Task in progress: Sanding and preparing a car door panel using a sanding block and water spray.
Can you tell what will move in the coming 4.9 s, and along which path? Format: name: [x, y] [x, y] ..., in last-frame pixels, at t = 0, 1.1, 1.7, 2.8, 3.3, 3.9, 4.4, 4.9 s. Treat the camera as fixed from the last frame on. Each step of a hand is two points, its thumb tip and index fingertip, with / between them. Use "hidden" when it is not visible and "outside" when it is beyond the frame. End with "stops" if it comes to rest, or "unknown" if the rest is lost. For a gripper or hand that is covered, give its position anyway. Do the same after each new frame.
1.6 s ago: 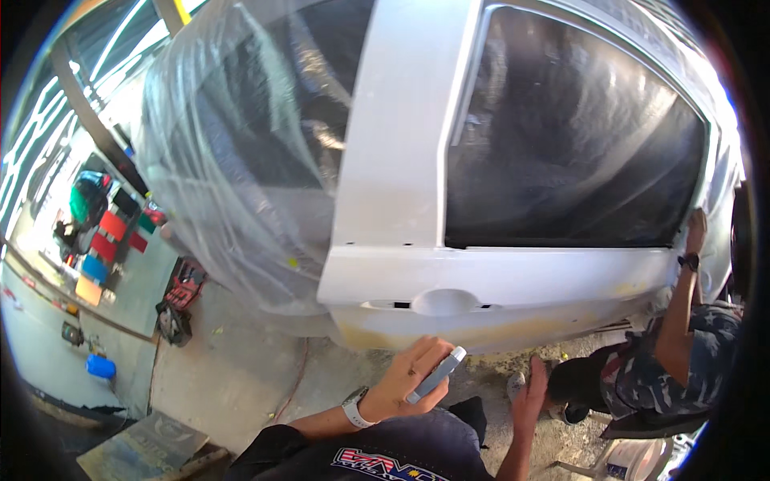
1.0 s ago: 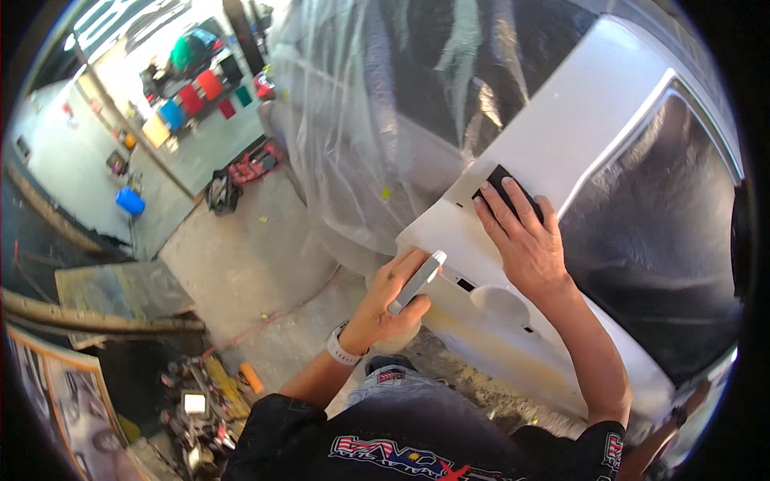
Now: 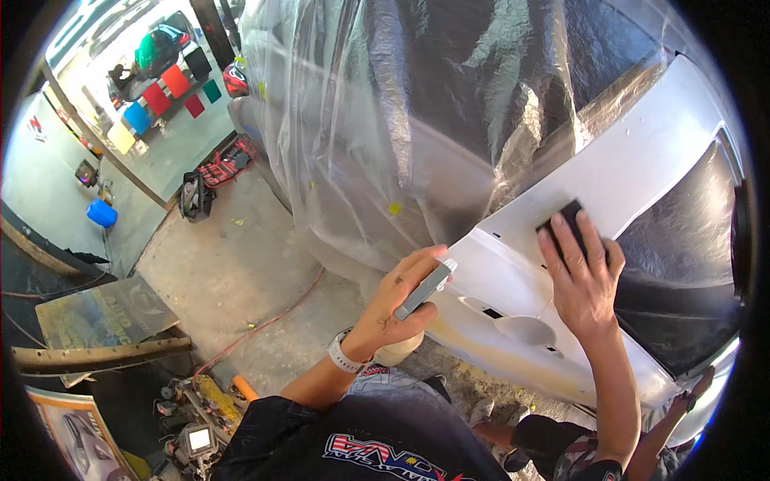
spray bottle with grey trigger head: [405, 322] [405, 326] [407, 324] [403, 327] [409, 334] [405, 339] stops
black sanding block: [565, 230] [540, 231] [566, 240] [619, 229] [592, 256] [545, 231] [551, 226] [648, 157]
left hand: [425, 307]/[445, 251] [428, 314]/[447, 267] [426, 310]/[450, 263] [423, 309]/[444, 255] [426, 310]/[447, 260] stops
right hand: [557, 263]/[540, 234] [531, 265]/[511, 236] [567, 268]/[549, 240] [608, 258]/[596, 236] [578, 280]/[561, 257] [542, 260]/[521, 235] [549, 259]/[526, 231] [644, 200]/[625, 155]

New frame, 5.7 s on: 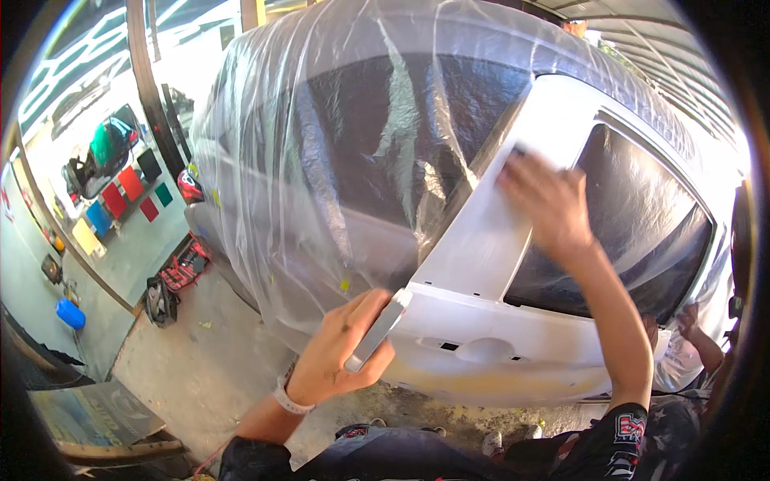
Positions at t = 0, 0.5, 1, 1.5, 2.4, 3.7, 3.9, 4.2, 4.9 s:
spray bottle with grey trigger head: [372, 343] [420, 269] [388, 293] [351, 359] [366, 375] [383, 381] [382, 380] [384, 385] [381, 389]
black sanding block: [520, 162] [584, 109] [520, 122] [496, 185] [525, 239] [511, 262] [486, 253] [432, 254] [445, 254]
left hand: [379, 341]/[398, 301] [486, 199]/[501, 139] [428, 230]/[452, 162] [368, 329]/[385, 289] [375, 350]/[385, 305] [385, 349]/[382, 300] [388, 346]/[390, 307] [393, 348]/[390, 302] [394, 349]/[398, 319]
right hand: [530, 199]/[507, 173] [580, 138]/[563, 106] [530, 163]/[511, 134] [509, 207]/[480, 183] [529, 248]/[505, 230] [514, 281]/[492, 269] [490, 280]/[466, 266] [443, 285]/[419, 272] [460, 281]/[433, 270]

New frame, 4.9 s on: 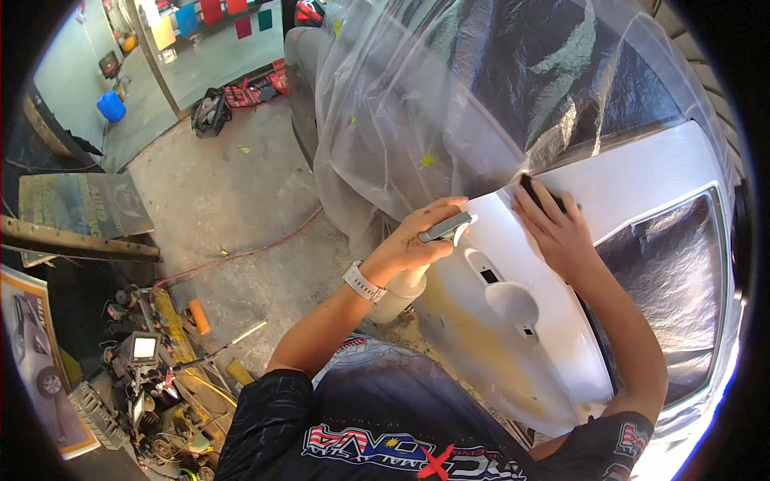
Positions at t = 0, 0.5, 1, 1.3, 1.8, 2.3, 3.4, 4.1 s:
spray bottle with grey trigger head: [409, 278] [411, 278] [410, 278] [408, 275] [411, 276] [409, 275] [399, 259] [394, 256]
black sanding block: [540, 195] [551, 207] [582, 258] [571, 241] [591, 248] [552, 194] [707, 210] [704, 205]
left hand: [448, 246]/[468, 221] [449, 248]/[467, 228] [450, 245]/[469, 224] [446, 243]/[466, 226] [447, 243]/[468, 223] [445, 254]/[469, 225] [416, 244]/[447, 218] [415, 241]/[435, 204]
right hand: [536, 228]/[522, 201] [544, 238]/[530, 210] [574, 282]/[561, 258] [565, 268]/[553, 243] [591, 263]/[577, 239] [536, 217]/[526, 186] [694, 219]/[708, 202] [689, 209]/[704, 191]

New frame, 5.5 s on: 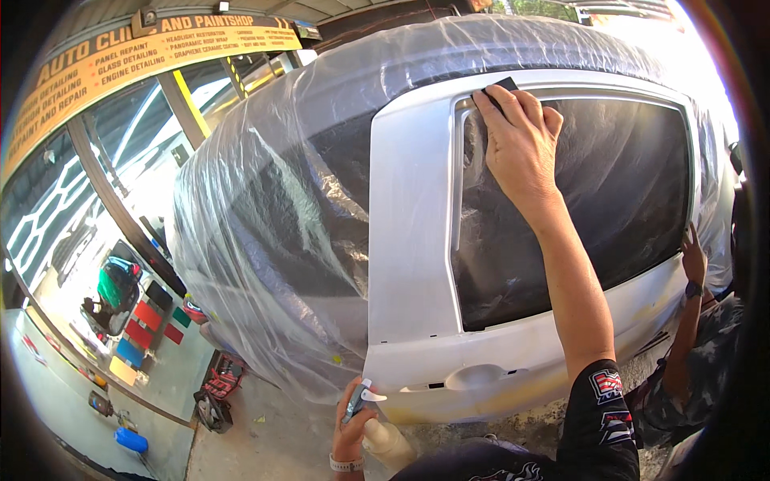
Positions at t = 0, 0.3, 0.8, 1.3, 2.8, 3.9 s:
spray bottle with grey trigger head: [377, 432] [378, 431] [378, 431] [379, 432] [415, 401] [399, 408]
black sanding block: [498, 93] [470, 119] [470, 227] [474, 113] [480, 264] [469, 206]
left hand: [371, 411]/[366, 379] [373, 409]/[365, 380] [373, 410]/[368, 378] [373, 410]/[364, 378] [420, 397]/[416, 372] [385, 375]/[372, 330]
right hand: [486, 124]/[472, 98] [470, 147]/[455, 121] [466, 255]/[456, 232] [472, 148]/[457, 122] [494, 281]/[471, 267] [480, 233]/[454, 223]

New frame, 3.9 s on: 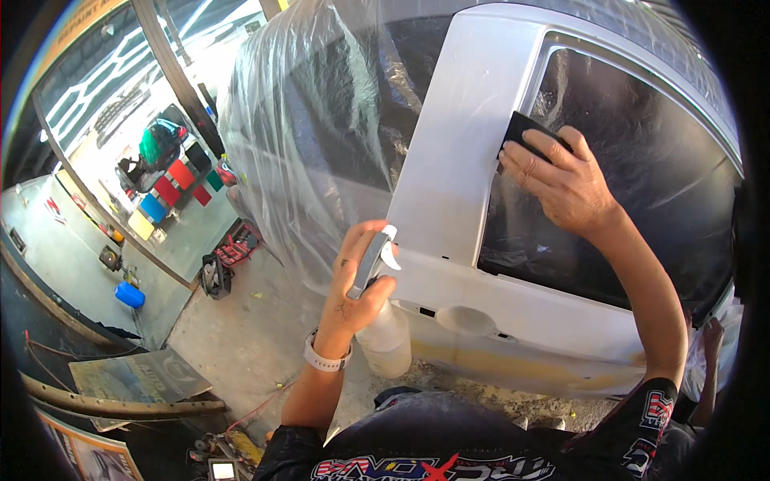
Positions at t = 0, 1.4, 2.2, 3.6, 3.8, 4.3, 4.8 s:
spray bottle with grey trigger head: [380, 317] [368, 323] [368, 321] [370, 325] [371, 326] [370, 325] [364, 326]
black sanding block: [531, 139] [545, 74] [519, 159] [495, 248] [495, 247] [492, 246] [463, 241]
left hand: [382, 277]/[387, 224] [373, 292]/[379, 252] [374, 294]/[382, 253] [375, 296]/[384, 267] [375, 295]/[385, 265] [376, 294]/[386, 270] [373, 297]/[385, 261]
right hand: [532, 173]/[510, 151] [555, 115]/[531, 87] [518, 193]/[501, 169] [503, 280]/[489, 268] [504, 281]/[485, 266] [497, 274]/[474, 256] [480, 270]/[458, 253]

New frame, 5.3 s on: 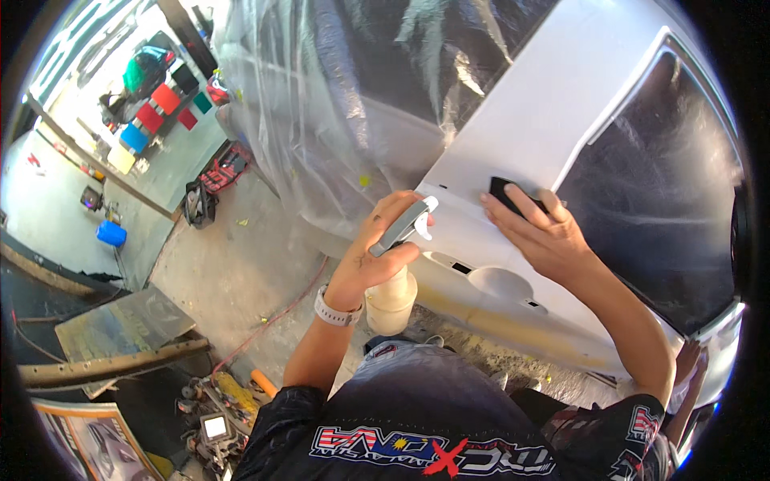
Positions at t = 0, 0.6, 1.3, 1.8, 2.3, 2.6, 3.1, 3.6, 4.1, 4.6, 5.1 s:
spray bottle with grey trigger head: [390, 283] [387, 285] [381, 279] [390, 190] [440, 119] [435, 127] [395, 203] [377, 218] [378, 233] [400, 259] [407, 277]
black sanding block: [513, 197] [459, 172] [574, 37] [618, 46] [627, 37] [612, 5] outside [575, 63] [608, 108] [581, 137] [604, 146]
left hand: [407, 250]/[423, 218] [405, 255]/[420, 213] [399, 256]/[417, 209] [442, 113]/[472, 38] [518, 35]/[528, 10] [495, 46]/[506, 3] [420, 154]/[466, 105] [398, 186]/[440, 135] [400, 192]/[433, 160] [435, 215]/[464, 196] [448, 237]/[469, 222]
right hand: [523, 232]/[502, 211] [470, 211]/[450, 182] [581, 98]/[557, 55] [620, 91]/[594, 49] [637, 74]/[616, 30] [615, 54]/[596, 8] [589, 53]/[554, 8] [586, 97]/[555, 60] [630, 140]/[603, 110] [597, 171]/[578, 142] [599, 179]/[588, 157]

